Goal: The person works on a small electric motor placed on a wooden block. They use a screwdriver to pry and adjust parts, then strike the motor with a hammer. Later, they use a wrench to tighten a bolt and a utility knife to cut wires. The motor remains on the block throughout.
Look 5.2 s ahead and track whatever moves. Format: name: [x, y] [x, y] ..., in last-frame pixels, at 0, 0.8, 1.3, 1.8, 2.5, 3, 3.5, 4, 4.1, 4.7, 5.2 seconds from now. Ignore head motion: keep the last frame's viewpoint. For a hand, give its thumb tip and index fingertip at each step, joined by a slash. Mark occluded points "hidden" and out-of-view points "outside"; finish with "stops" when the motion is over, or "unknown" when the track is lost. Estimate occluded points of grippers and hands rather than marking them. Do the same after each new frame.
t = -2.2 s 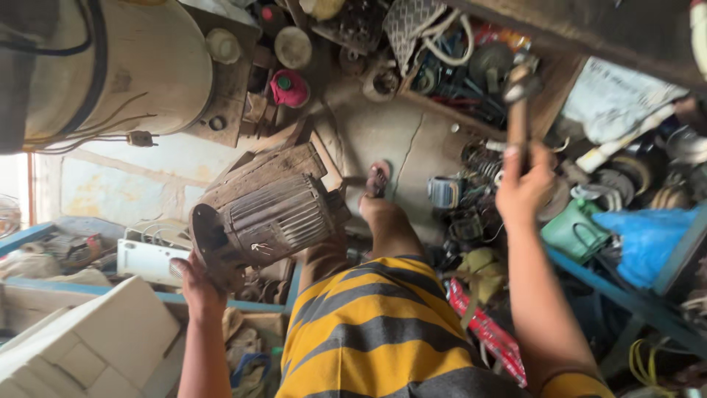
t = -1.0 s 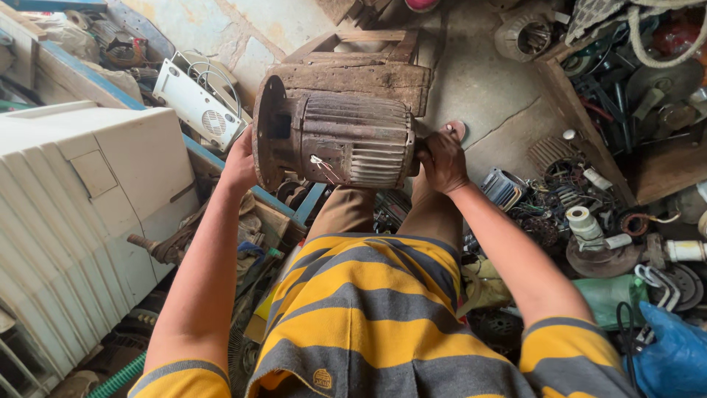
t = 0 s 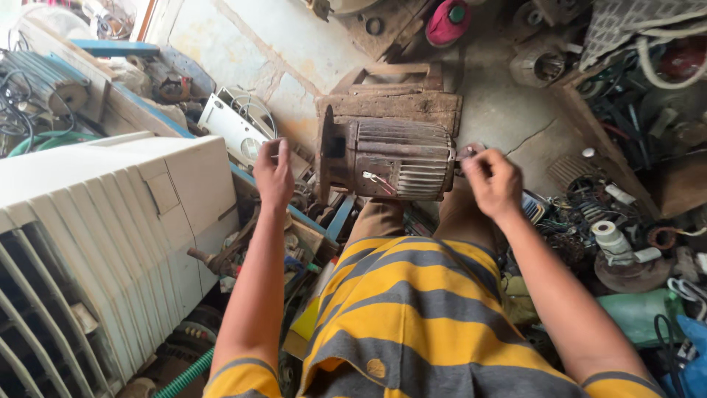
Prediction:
rusty ribbed electric motor: [387, 158] [387, 158] [387, 158] [387, 158] [379, 146] [381, 144] [380, 146] [381, 149] [381, 148] [390, 143] [387, 145]
green-handled screwdriver: hidden hidden outside outside [523, 167] [501, 170] [487, 168] [502, 162] [501, 161] [500, 167] [482, 172]
left hand: [292, 140]/[292, 139] [390, 180]/[389, 169] [518, 224]/[516, 206] [463, 163]/[452, 123] [448, 157]/[412, 120] [445, 158]/[415, 128] [444, 162]/[414, 129] [444, 162]/[415, 130] [444, 161]/[415, 131] [440, 161]/[415, 134] [437, 170]/[425, 144]
right hand: [459, 163]/[463, 161] outside outside outside [521, 176]/[524, 156] [497, 176]/[494, 161] [499, 168]/[489, 169] [501, 170]/[499, 154] [500, 167]/[501, 152] [498, 175]/[496, 161] [501, 178]/[475, 164]

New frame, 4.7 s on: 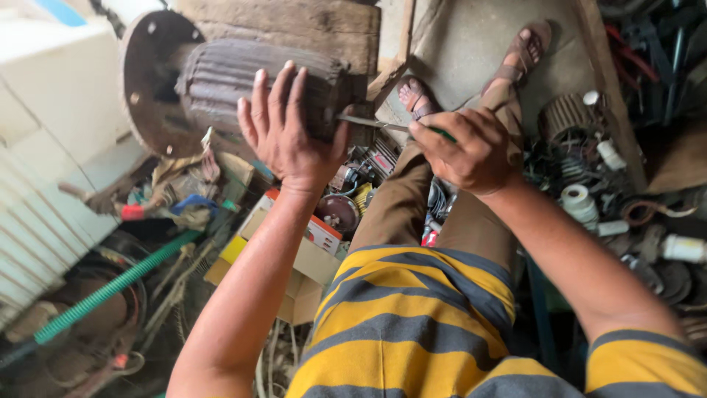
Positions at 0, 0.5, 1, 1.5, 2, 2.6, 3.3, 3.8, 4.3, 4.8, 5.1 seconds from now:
green-handled screwdriver: [420, 130] [400, 132] [407, 130] [414, 99] [413, 98] [412, 80] [401, 92] [413, 94] [408, 96] [415, 90] [424, 125]
left hand: [344, 111]/[304, 69] [340, 123]/[320, 86] [341, 122]/[321, 86] [338, 117]/[317, 91] [338, 117]/[317, 93] [338, 118]/[316, 92] [337, 119]/[318, 92] [337, 120]/[318, 93] [338, 124]/[321, 98] [342, 122]/[321, 95] [331, 117]/[317, 86]
right hand: [419, 138]/[410, 124] [427, 142]/[391, 121] [413, 139]/[404, 122] [411, 106]/[415, 85] [410, 103]/[412, 88] [413, 95]/[414, 74] [426, 104]/[398, 89] [417, 103]/[416, 76] [427, 109]/[404, 89] [418, 97]/[407, 85] [422, 133]/[421, 115]

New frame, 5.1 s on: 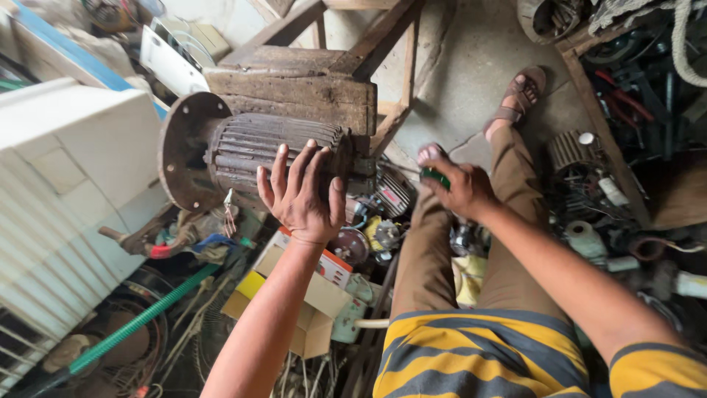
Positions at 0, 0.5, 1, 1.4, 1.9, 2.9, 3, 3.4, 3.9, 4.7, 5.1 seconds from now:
rusty ribbed electric motor: [260, 155] [266, 167] [267, 171] [262, 167] [259, 165] [258, 164] [257, 164] [256, 161] [257, 164] [255, 159] [253, 160]
green-handled screwdriver: [424, 172] [396, 181] [391, 184] [396, 174] [393, 177] [397, 175] [397, 176] [399, 173] [411, 217] [397, 223] [397, 224]
left hand: [336, 176]/[323, 149] [318, 164]/[310, 134] [318, 166]/[311, 136] [326, 163]/[312, 139] [330, 161]/[314, 139] [329, 165]/[316, 145] [329, 164]/[317, 146] [329, 162]/[323, 153] [353, 216]/[322, 152] [356, 207]/[325, 154] [353, 205]/[324, 155]
right hand: [422, 180]/[421, 164] [394, 190]/[396, 175] [387, 193]/[387, 180] [397, 182]/[388, 174] [395, 185]/[395, 166] [399, 181]/[412, 171] [400, 182]/[415, 174] [395, 182]/[414, 183] [408, 225]/[416, 213] [392, 232]/[403, 217] [395, 231]/[403, 217]

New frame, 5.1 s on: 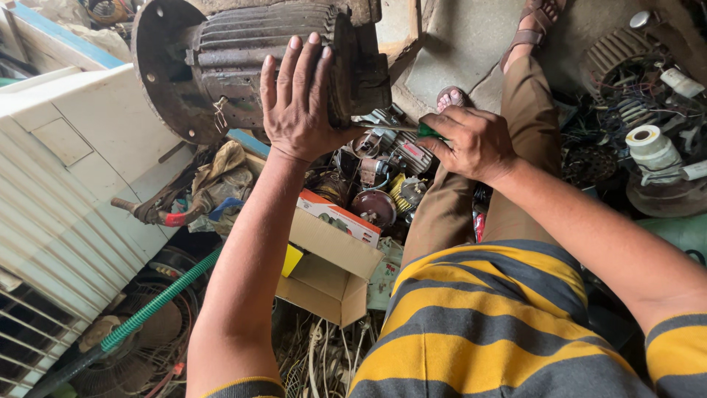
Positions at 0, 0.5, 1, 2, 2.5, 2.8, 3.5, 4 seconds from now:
rusty ribbed electric motor: [245, 69] [249, 65] [243, 64] [255, 63] [259, 46] [258, 44] [259, 54] [234, 77]
green-handled screwdriver: [420, 130] [422, 131] [421, 131] [427, 113] [433, 68] outside outside hidden
left hand: [367, 121]/[323, 49] [366, 125]/[326, 53] [364, 107]/[323, 44] [366, 111]/[333, 46] [370, 86]/[334, 3] [371, 74]/outside [368, 96]/[332, 4] [274, 104]/[239, 84]
right hand: [418, 140]/[425, 121] [423, 140]/[438, 127] [429, 140]/[423, 128] [429, 125]/[438, 105] [438, 77]/[453, 69] outside unknown

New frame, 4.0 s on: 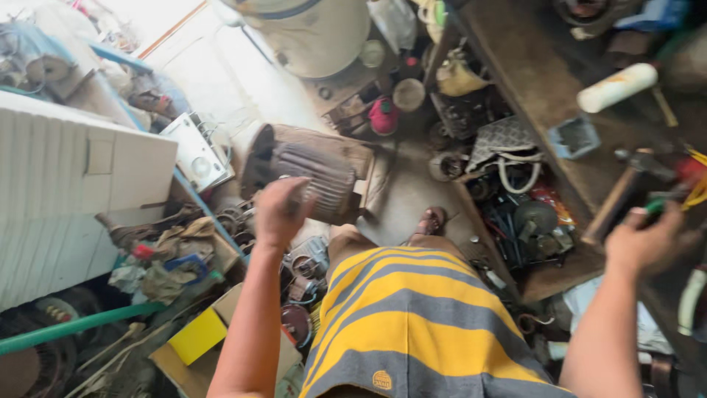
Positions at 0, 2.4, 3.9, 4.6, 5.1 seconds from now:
rusty ribbed electric motor: [300, 177] [292, 190] [292, 194] [302, 190] [290, 191]
wooden-handled hammer: [621, 191] hidden [378, 237] [401, 302] [370, 264]
left hand: [312, 197]/[301, 181] [251, 160]/[259, 162] [250, 187]/[252, 184] [260, 176]/[270, 176] [228, 150]/[252, 159]
right hand: [639, 214]/[666, 205] [560, 273]/[543, 264] [381, 242]/[364, 249] [401, 314]/[387, 318] [377, 272]/[361, 276]

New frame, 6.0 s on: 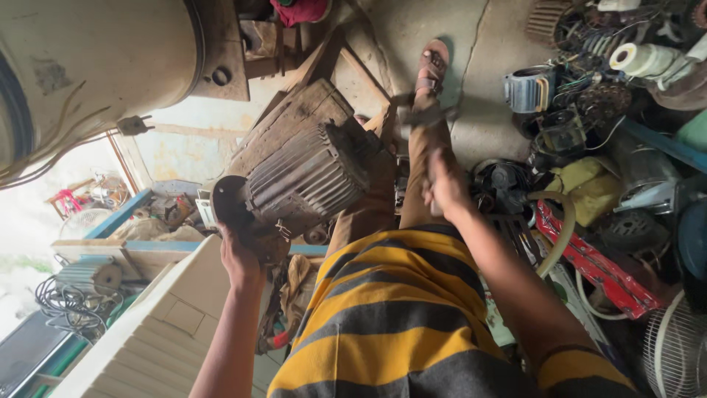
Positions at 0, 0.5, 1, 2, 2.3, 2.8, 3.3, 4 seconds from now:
rusty ribbed electric motor: [293, 186] [298, 187] [310, 159] [296, 154] [302, 153] [302, 151] [307, 164] [289, 167]
wooden-handled hammer: [429, 144] [416, 144] outside hidden hidden hidden outside outside
left hand: [220, 227]/[242, 217] [225, 227]/[245, 213] [240, 181]/[261, 189] [220, 165]/[238, 169] [226, 170]/[242, 173] [226, 173]/[242, 177] [236, 187]/[253, 191] [223, 180]/[213, 202]
right hand: [437, 153]/[424, 163] [418, 152]/[410, 166] [586, 41]/outside [332, 130]/[323, 111] [337, 134]/[330, 119] [337, 126]/[334, 110] [397, 85]/[407, 111] outside

